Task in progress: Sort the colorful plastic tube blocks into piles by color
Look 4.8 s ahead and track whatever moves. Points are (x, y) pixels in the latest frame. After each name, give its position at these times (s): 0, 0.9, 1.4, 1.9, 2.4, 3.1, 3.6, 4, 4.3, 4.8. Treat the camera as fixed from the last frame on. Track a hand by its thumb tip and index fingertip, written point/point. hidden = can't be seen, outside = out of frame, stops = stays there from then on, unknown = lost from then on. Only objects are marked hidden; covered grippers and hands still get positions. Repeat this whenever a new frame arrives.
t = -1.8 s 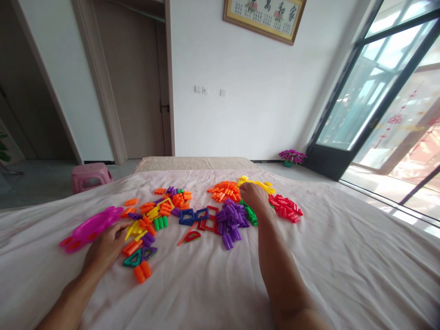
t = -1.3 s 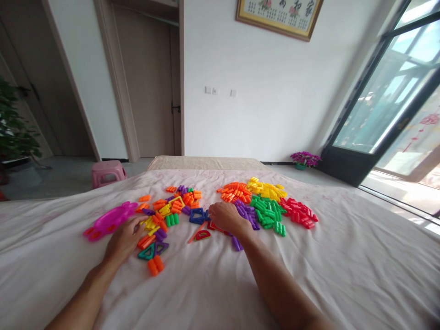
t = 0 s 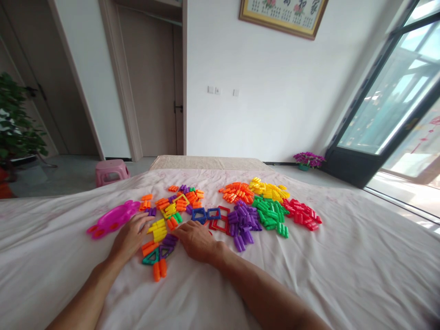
orange tube block: (172, 231) (176, 233) (176, 231) (179, 227) (181, 222) (238, 192) hidden hidden hidden hidden
right hand: (182, 241)/(172, 237) (182, 237)/(179, 234) (180, 236)/(176, 228) (180, 232)/(178, 231) (181, 227)/(182, 225) (235, 191)/(236, 184) (187, 228)/(177, 225) (179, 236)/(167, 229) (178, 235)/(166, 227) (196, 213)/(188, 207)

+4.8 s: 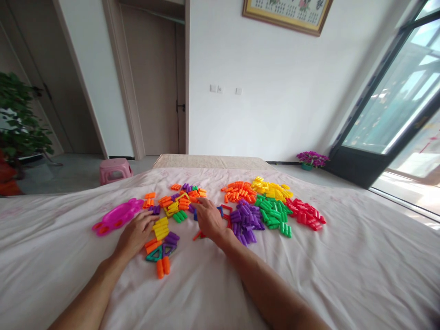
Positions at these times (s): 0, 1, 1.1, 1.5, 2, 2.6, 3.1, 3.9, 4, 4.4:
orange tube block: (163, 267) (163, 267) (163, 267) (159, 275) (184, 229) (226, 193) hidden hidden hidden hidden
orange tube block: (153, 245) (153, 245) (153, 245) (153, 245) (153, 245) (153, 245) (153, 245) (152, 252) (153, 260) (149, 264)
right hand: (198, 211)/(190, 205) (175, 244)/(163, 241) (170, 252)/(158, 249) (168, 275)/(153, 275) (182, 233)/(180, 229) (226, 197)/(222, 186) (176, 244)/(165, 234) (158, 265)/(151, 251) (159, 264)/(156, 256) (155, 272)/(147, 260)

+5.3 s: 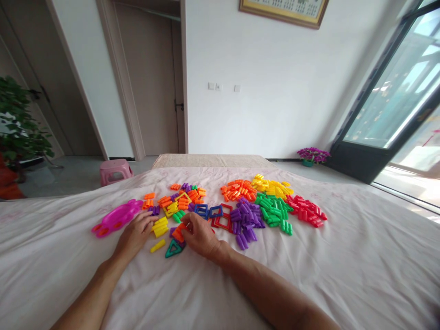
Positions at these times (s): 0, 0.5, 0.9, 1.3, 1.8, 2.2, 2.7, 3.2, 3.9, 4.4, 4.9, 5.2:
orange tube block: (180, 233) (212, 191) hidden hidden hidden hidden hidden hidden hidden hidden hidden hidden
single yellow tube block: (157, 246) (157, 246) (157, 246) (157, 246) (157, 246) (157, 246) (157, 246) (157, 246) (161, 249) (192, 202) hidden hidden
teal triangle tile: (173, 249) (173, 249) (173, 249) (173, 249) (173, 249) (173, 248) (177, 238) (183, 242) stops
purple triangle tile: (179, 242) (179, 242) (179, 242) (179, 242) (180, 241) (181, 241) (187, 234) hidden hidden (196, 237) stops
right hand: (186, 232)/(182, 224) (209, 195)/(212, 194) (203, 202)/(205, 197) (185, 232)/(177, 232) (180, 242)/(172, 235) (180, 251)/(177, 238) (196, 232)/(187, 227) (175, 244)/(171, 240) (164, 253)/(160, 249) (191, 206)/(189, 203) (243, 183)/(247, 180) (212, 195)/(212, 190)

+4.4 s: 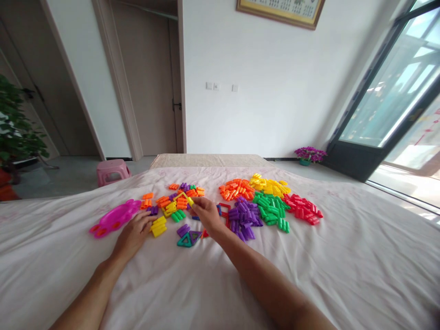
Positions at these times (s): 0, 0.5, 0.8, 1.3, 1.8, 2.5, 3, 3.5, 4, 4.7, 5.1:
yellow tube block: (159, 230) (159, 230) (159, 230) (159, 230) (165, 236) (217, 191) (255, 182) hidden hidden hidden hidden
yellow tube block: (159, 223) (159, 223) (159, 223) (162, 223) (168, 221) (167, 225) (167, 225) (167, 225) (164, 230) (173, 219) (178, 212)
left hand: (151, 222)/(156, 218) (150, 222)/(155, 219) (151, 223)/(153, 220) (155, 229)/(159, 221) (160, 224)/(163, 221) (151, 223)/(155, 220) stops
right hand: (189, 205)/(187, 202) (241, 182)/(244, 179) (210, 194)/(210, 189) (190, 221)/(182, 216) (166, 244)/(164, 233) (216, 196)/(216, 190) (257, 186)/(254, 180) (172, 229)/(164, 224) (169, 231)/(170, 230) (175, 223)/(176, 220) (179, 215)/(179, 213)

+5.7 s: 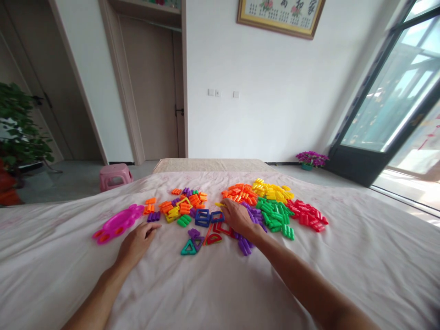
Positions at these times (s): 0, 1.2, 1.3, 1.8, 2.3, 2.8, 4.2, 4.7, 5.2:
yellow tube block: (220, 205) (260, 187) hidden hidden hidden hidden hidden hidden hidden
yellow tube block: (173, 214) (173, 214) (173, 214) (173, 214) (173, 214) (180, 212) (246, 172) stops
right hand: (223, 206)/(222, 207) (260, 190)/(257, 186) (250, 194)/(244, 190) (190, 228)/(183, 222) (177, 219)/(172, 212) (182, 211)/(181, 213) (243, 182)/(247, 183) (211, 209)/(208, 206) (202, 233)/(192, 234)

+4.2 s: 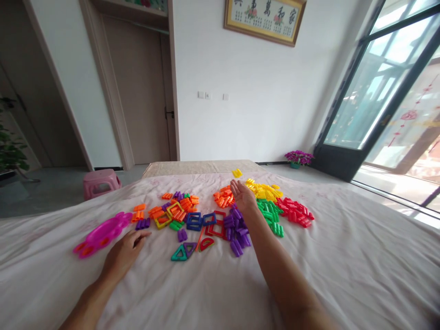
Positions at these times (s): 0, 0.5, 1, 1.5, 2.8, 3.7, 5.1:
pink plastic toy board: (104, 234) (104, 234) (104, 234) (105, 229) (123, 200) (142, 210) (181, 208)
yellow square tile: (175, 210) (175, 210) (175, 210) (175, 210) (175, 210) (174, 212) (163, 226)
yellow square tile: (162, 219) (162, 219) (162, 219) (162, 219) (162, 219) (167, 227) (145, 246)
purple tube block: (142, 224) (142, 224) (142, 224) (142, 224) (142, 224) (143, 236) (130, 245)
left hand: (144, 237)/(149, 234) (144, 238)/(149, 234) (143, 238)/(149, 235) (116, 236)/(116, 226) (116, 202)/(120, 201) (133, 210)/(134, 209) (173, 203)/(180, 205)
right hand: (233, 183)/(236, 183) (202, 212)/(199, 209) (194, 237)/(183, 238) (192, 234)/(184, 237) (192, 234)/(185, 238) (193, 235)/(184, 237) (191, 244)/(181, 245)

